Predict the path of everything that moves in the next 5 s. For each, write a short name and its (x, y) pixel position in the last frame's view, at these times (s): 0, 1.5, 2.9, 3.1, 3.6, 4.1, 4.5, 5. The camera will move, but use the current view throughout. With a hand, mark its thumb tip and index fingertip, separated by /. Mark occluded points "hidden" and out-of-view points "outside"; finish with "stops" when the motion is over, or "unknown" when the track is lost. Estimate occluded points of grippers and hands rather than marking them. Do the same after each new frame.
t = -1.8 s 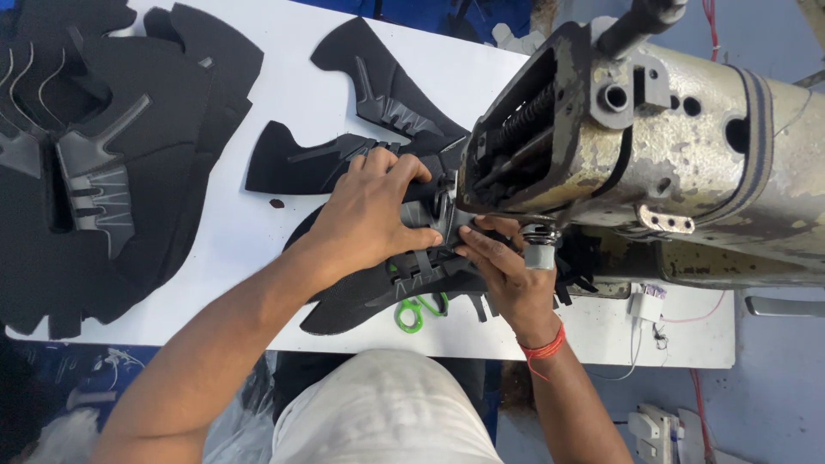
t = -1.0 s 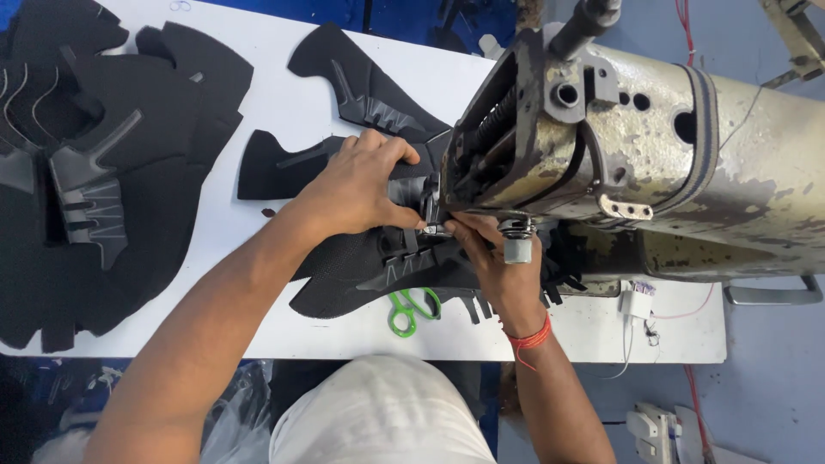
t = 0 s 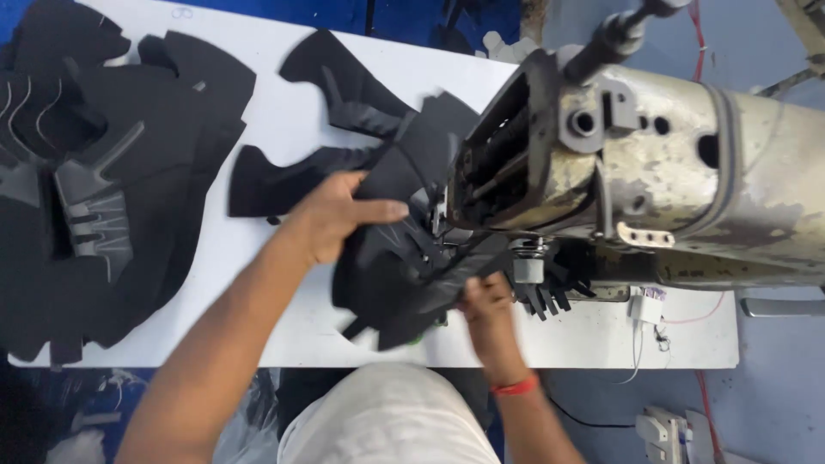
black shoe upper with grey overlay: (410, 238) (409, 216) (408, 226) (408, 226) (408, 226) (408, 226) (436, 234) (432, 260)
black shoe upper with grey overlay: (355, 126) (355, 126) (300, 165) (301, 174) (298, 181) (209, 66) hidden hidden
green-handled scissors: (410, 316) (410, 316) (336, 288) (344, 284) (302, 211) (379, 275) stops
left hand: (407, 217)/(407, 185) (416, 238)/(420, 235) (340, 216)/(319, 189) (336, 219)/(331, 221) (332, 229)/(326, 238) (215, 85)/(197, 89) (423, 156)/(433, 115) (433, 238)/(412, 187)
right hand: (474, 278)/(467, 270) (478, 244)/(447, 217) (393, 343)/(389, 311) (423, 355)/(411, 339) (391, 310)/(380, 291) (409, 322)/(404, 295) (558, 285)/(524, 277) (518, 247)/(485, 228)

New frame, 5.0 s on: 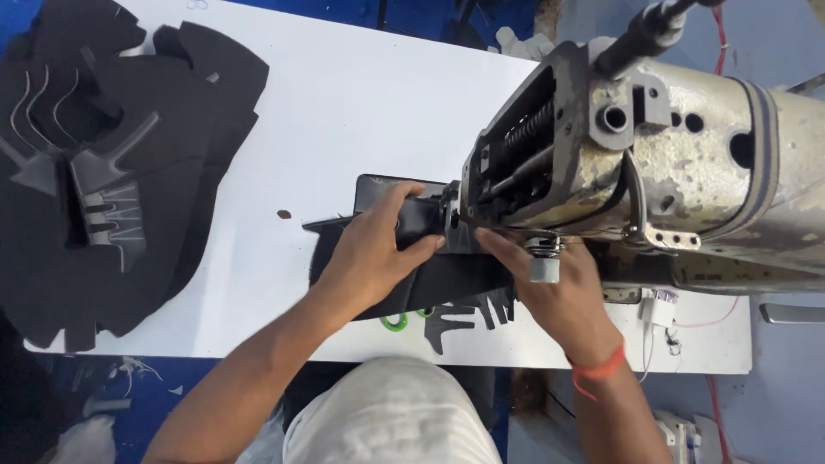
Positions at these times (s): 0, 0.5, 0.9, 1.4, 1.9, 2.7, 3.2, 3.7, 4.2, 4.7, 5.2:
black shoe upper with grey overlay: (438, 264) (432, 259) (419, 244) (418, 232) (425, 227) (439, 233) (423, 226) stops
left hand: (441, 243)/(420, 191) (420, 225)/(407, 171) (429, 199)/(452, 151) (464, 177)/(487, 139) (488, 169)/(483, 160) (440, 250)/(424, 193) (430, 243)/(424, 192) (424, 253)/(426, 197) (426, 243)/(423, 195) (423, 235)/(422, 194) (424, 249)/(426, 195)
right hand: (526, 253)/(492, 234) (501, 242)/(454, 220) (495, 263)/(455, 228) (482, 269)/(455, 236) (474, 262)/(457, 233) (483, 232)/(481, 222) (465, 254)/(459, 232) (448, 249)/(450, 233) (455, 253)/(452, 233) (450, 256)/(444, 238) (449, 251)/(450, 241)

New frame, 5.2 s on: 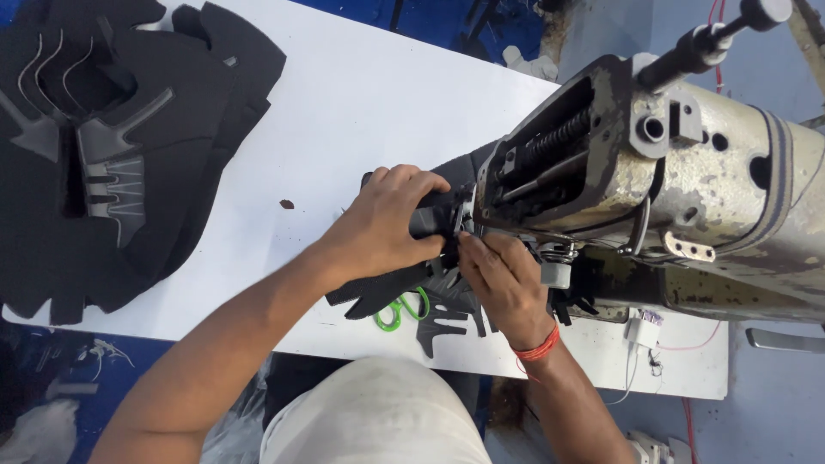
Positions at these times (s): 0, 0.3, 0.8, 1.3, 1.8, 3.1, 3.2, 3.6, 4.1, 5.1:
black shoe upper with grey overlay: (436, 226) (434, 223) (435, 219) (435, 218) (438, 219) (434, 251) (433, 250) (432, 250) (432, 255) (434, 218)
left hand: (436, 244)/(441, 192) (435, 240)/(441, 192) (440, 233)/(439, 192) (445, 237)/(439, 195) (447, 241)/(439, 195) (448, 240)/(460, 178) (448, 241)/(460, 179) (450, 243)/(463, 172) (449, 242)/(468, 168) (445, 246)/(440, 251)
right hand: (461, 248)/(465, 238) (460, 249)/(462, 239) (462, 253)/(461, 237) (467, 266)/(459, 240) (469, 265)/(460, 241) (503, 257)/(487, 222) (502, 257)/(487, 222) (501, 257)/(488, 221) (489, 266)/(488, 228) (515, 270)/(498, 233)

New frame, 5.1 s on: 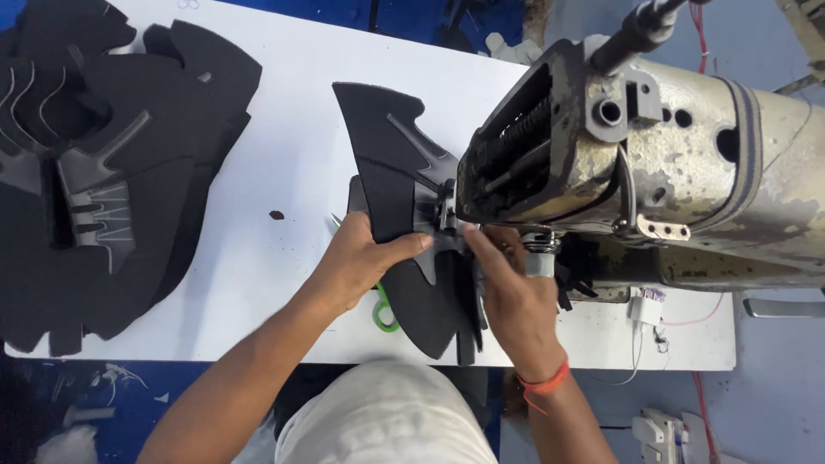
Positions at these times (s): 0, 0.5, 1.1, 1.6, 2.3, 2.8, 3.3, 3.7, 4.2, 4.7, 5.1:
black shoe upper with grey overlay: (412, 217) (414, 213) (411, 210) (412, 218) (398, 232) (415, 199) (428, 221) (424, 231) (427, 230) (417, 224) (418, 224)
left hand: (426, 244)/(423, 249) (423, 238)/(426, 225) (424, 231)/(416, 220) (432, 248)/(429, 233) (441, 249)/(442, 245) (428, 224)/(428, 208) (445, 195)/(435, 165) (461, 177)/(462, 146) (436, 256)/(411, 196) (426, 245)/(422, 192) (425, 243)/(424, 191)
right hand: (498, 262)/(476, 226) (490, 253)/(455, 215) (491, 265)/(487, 227) (549, 252)/(565, 232) (504, 241)/(454, 212) (482, 257)/(458, 232) (468, 267)/(454, 233) (468, 276)/(448, 236) (471, 254)/(467, 240) (450, 247)/(451, 230) (446, 250)/(450, 239)

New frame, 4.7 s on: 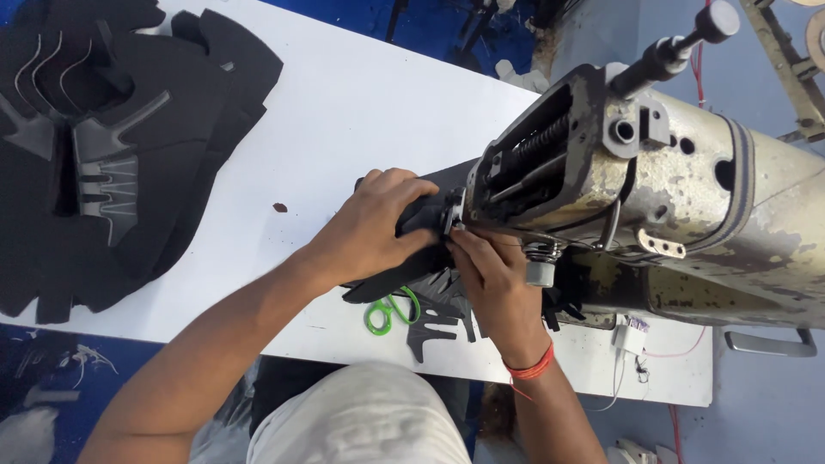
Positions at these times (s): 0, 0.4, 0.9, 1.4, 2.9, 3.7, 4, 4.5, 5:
black shoe upper with grey overlay: (423, 222) (424, 222) (425, 217) (422, 233) (425, 224) (431, 252) (429, 252) (428, 251) (438, 211)
left hand: (429, 243)/(430, 192) (428, 241)/(431, 191) (428, 229)/(433, 190) (418, 211)/(436, 190) (442, 244)/(432, 194) (440, 242)/(443, 184) (437, 241)/(450, 179) (442, 242)/(450, 166) (440, 234)/(430, 237)
right hand: (452, 247)/(456, 230) (449, 248)/(454, 237) (452, 253)/(451, 233) (453, 250)/(452, 237) (464, 262)/(452, 244) (486, 260)/(471, 231) (483, 261)/(473, 226) (423, 312)/(416, 297) (509, 260)/(519, 258)

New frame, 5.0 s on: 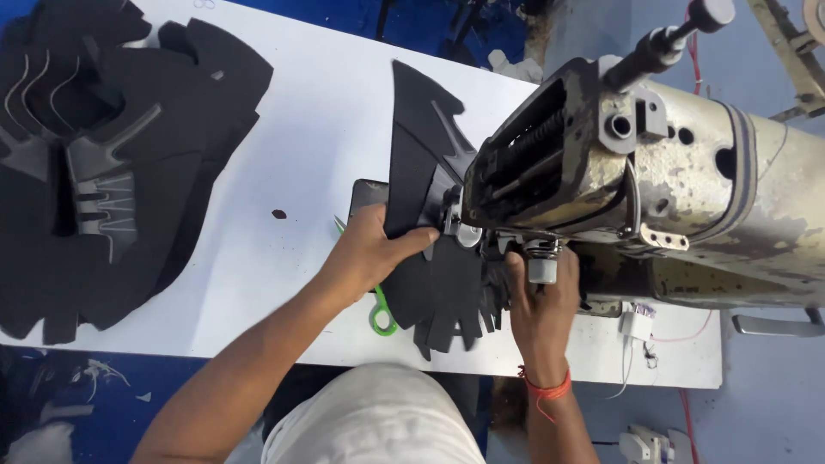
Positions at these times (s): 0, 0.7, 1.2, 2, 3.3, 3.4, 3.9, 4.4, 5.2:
left hand: (435, 236)/(425, 240) (428, 232)/(432, 229) (429, 231)/(433, 233) (431, 228)/(434, 230) (435, 245)/(421, 213) (432, 242)/(419, 209) (427, 226)/(387, 147) (446, 248)/(445, 197) (433, 242)/(449, 179)
right hand: (507, 259)/(517, 255) (488, 267)/(454, 228) (493, 267)/(492, 230) (479, 292)/(510, 257) (509, 261)/(509, 252) (502, 273)/(501, 259) (509, 285)/(519, 253) (493, 291)/(499, 275) (494, 275)/(497, 262)

